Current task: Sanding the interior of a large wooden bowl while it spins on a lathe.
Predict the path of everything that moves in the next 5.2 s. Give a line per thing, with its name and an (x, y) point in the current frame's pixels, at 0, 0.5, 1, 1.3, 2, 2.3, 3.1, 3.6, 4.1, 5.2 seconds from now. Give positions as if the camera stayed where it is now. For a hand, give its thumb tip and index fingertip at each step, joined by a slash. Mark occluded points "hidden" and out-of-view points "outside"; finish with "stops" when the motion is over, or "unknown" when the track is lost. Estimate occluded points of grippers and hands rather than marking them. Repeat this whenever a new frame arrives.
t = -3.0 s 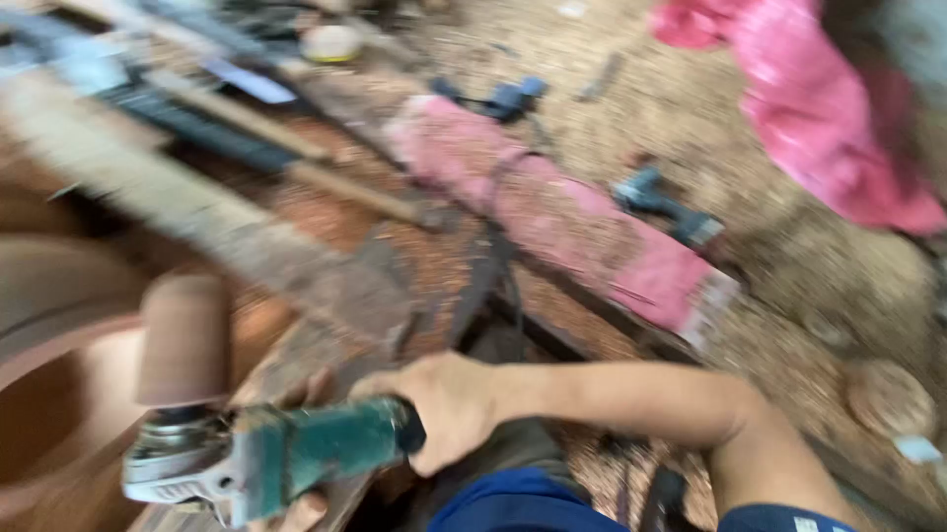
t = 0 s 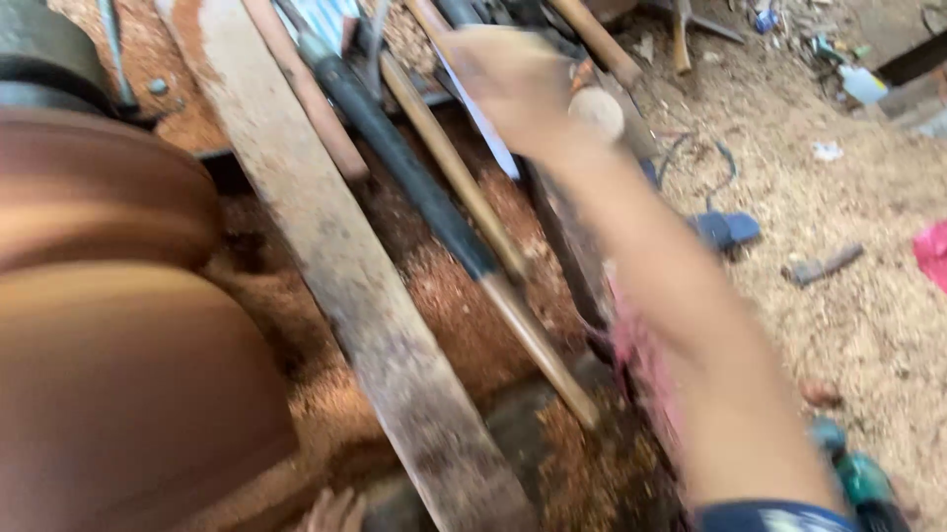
sandpaper sheet with blue-white backing: (329, 21) outside (365, 300) outside (286, 437) (271, 409) (253, 448) (228, 480) (254, 445) (267, 405)
right hand: (461, 61)/(452, 38) (361, 24)/(355, 25) (447, 247)/(418, 216) (468, 514)/(442, 495) (444, 396)/(467, 344) (427, 386)/(457, 328) (430, 382)/(453, 326) (428, 381)/(455, 324) (428, 380)/(447, 328) (425, 370)/(445, 320)

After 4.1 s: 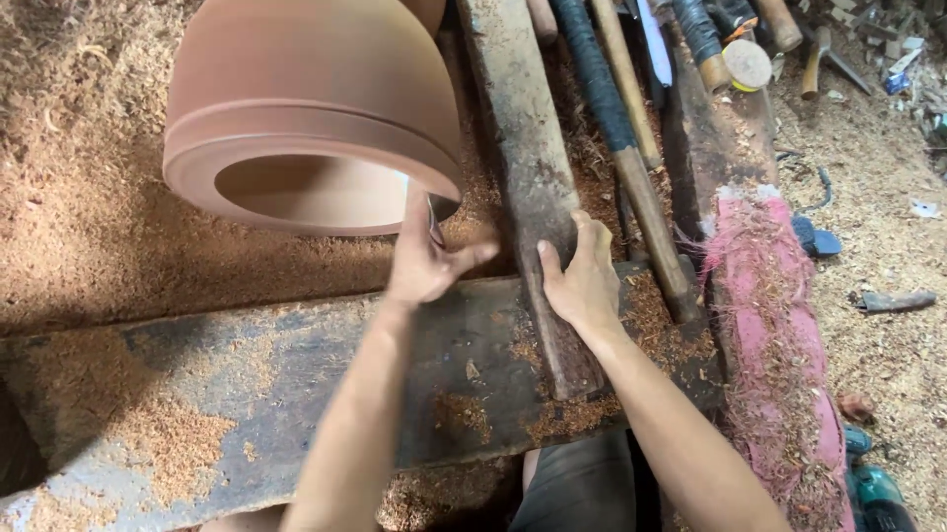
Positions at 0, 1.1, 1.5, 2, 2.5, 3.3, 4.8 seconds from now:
sandpaper sheet with blue-white backing: (422, 204) (416, 196) hidden hidden hidden (412, 194) (399, 221)
left hand: (483, 241)/(408, 164) (408, 209)/(414, 174) (406, 145)/(425, 148) (407, 140)/(423, 138) (405, 143)/(423, 147) (436, 217)/(408, 171) (408, 228)/(413, 193)
right hand: (543, 246)/(579, 211) (542, 239)/(575, 206) (546, 237)/(577, 203) (548, 235)/(578, 200) (546, 235)/(574, 198) (549, 234)/(580, 198) (532, 267)/(552, 227)

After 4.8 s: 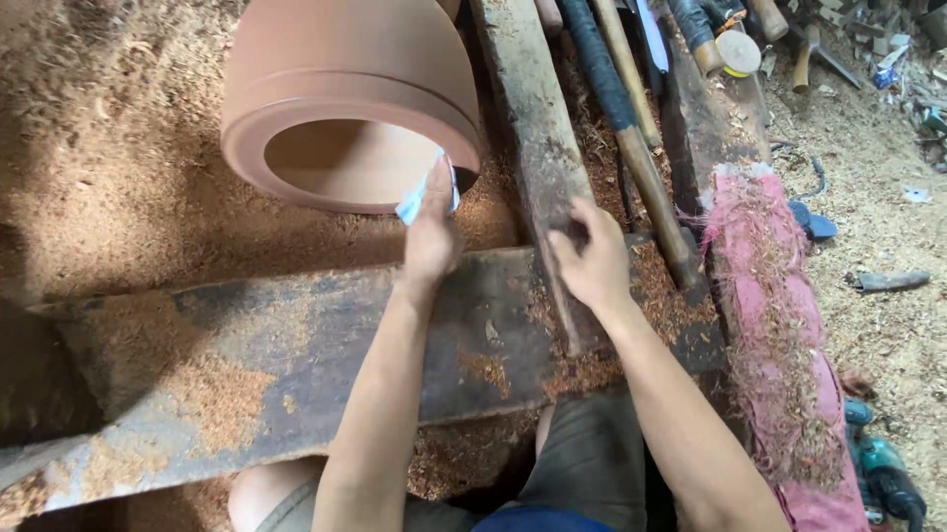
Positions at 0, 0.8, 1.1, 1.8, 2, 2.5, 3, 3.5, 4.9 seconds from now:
sandpaper sheet with blue-white backing: (429, 192) (427, 159) (440, 177) (410, 141) (409, 140) (407, 139) (404, 137) hidden (391, 133)
left hand: (438, 198)/(442, 168) (512, 204)/(458, 134) (514, 219)/(451, 140) (429, 127)/(448, 125) (443, 117)/(450, 115) (447, 122)/(450, 121) (445, 125)/(448, 130) (443, 109)/(449, 116) (436, 126)/(425, 103)

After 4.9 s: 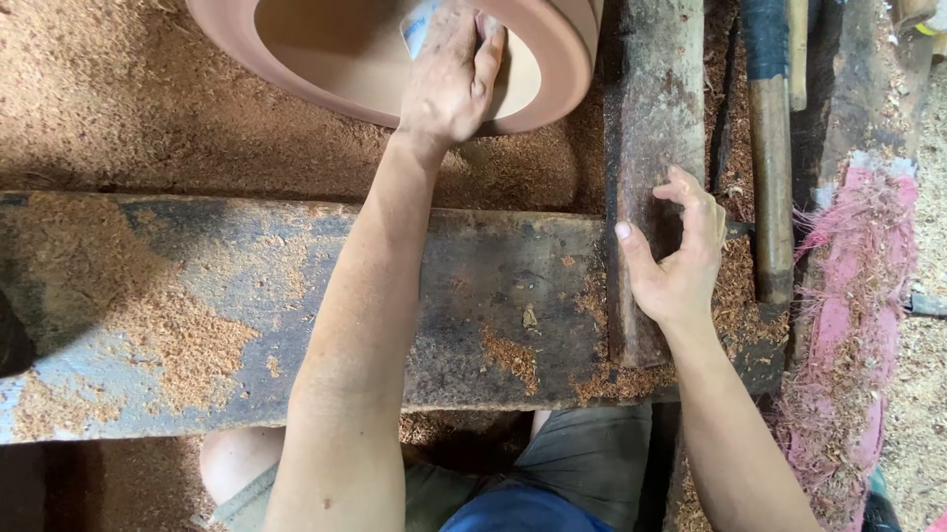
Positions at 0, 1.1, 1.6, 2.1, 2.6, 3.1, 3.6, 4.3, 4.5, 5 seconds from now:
sandpaper sheet with blue-white backing: (425, 27) (466, 43) (436, 29) (407, 14) (405, 34) (428, 40) (446, 81) (418, 33) (408, 29) (411, 27)
left hand: (494, 33)/outside (508, 26)/outside (486, 4)/(491, 3) (473, 11)/(464, 4) (490, 32)/(478, 1) (496, 67)/(487, 14) (502, 107)/(494, 61) (490, 48)/(486, 4) (486, 28)/outside (448, 11)/(458, 11)

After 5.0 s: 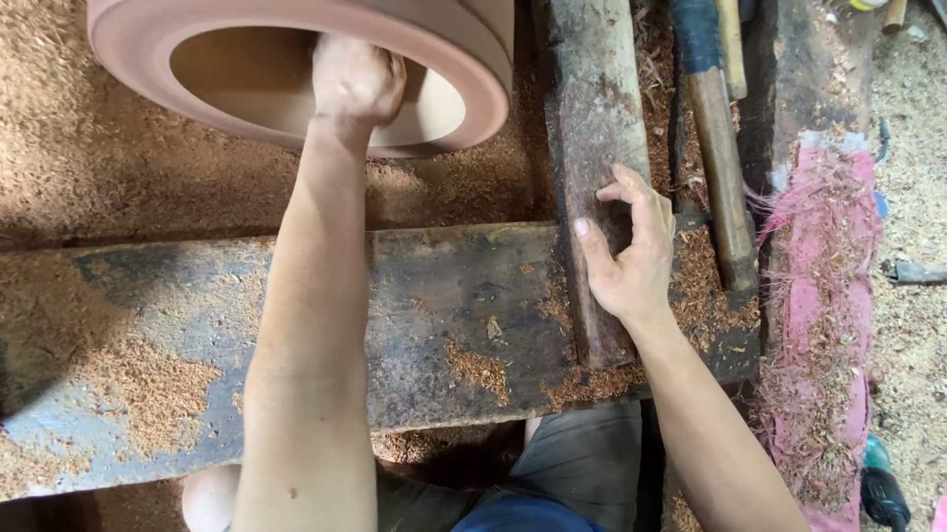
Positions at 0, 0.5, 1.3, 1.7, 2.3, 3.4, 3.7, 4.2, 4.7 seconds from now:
sandpaper sheet with blue-white backing: (347, 60) (348, 58) (387, 100) (373, 79) (365, 68) (327, 36) (340, 57) (378, 69) (398, 123)
left hand: (384, 40)/(395, 39) (417, 61)/(420, 30) (436, 123)/(432, 85) (430, 94)/(419, 50) (427, 81)/(415, 39) (398, 29)/(393, 32) (414, 56)/(417, 29) (423, 97)/(433, 63) (433, 145)/(446, 112)

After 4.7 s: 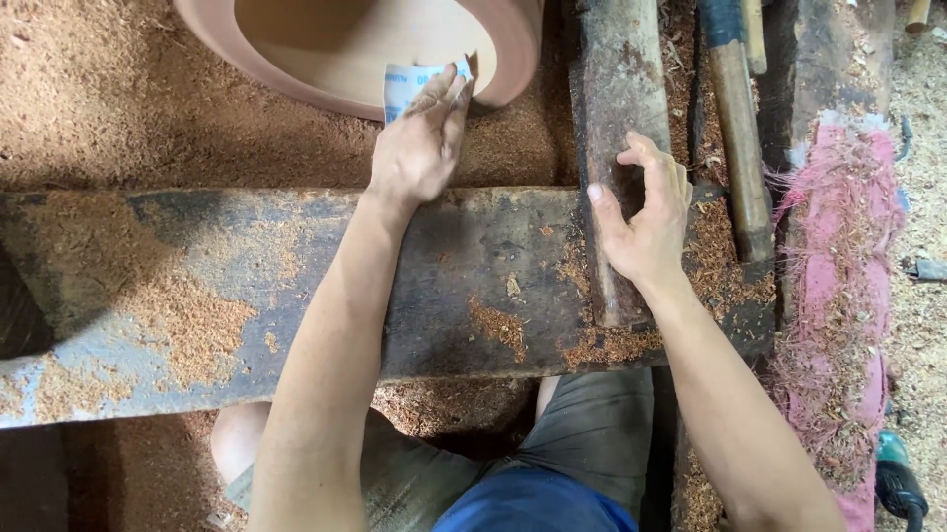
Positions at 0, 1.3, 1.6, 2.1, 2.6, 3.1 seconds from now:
sandpaper sheet with blue-white backing: (419, 86) (353, 19) (375, 45) (441, 151) (345, 267) (443, 95)
left hand: (452, 107)/(464, 78) (416, 12)/(411, 17) (436, 56)/(433, 52) (449, 175)/(438, 187) (275, 264)/(280, 247) (233, 272)/(218, 268)
right hand: (594, 187)/(632, 135) (592, 186)/(631, 131) (594, 194)/(636, 138) (580, 242)/(627, 184) (361, 285)/(353, 267) (411, 127)/(415, 88)

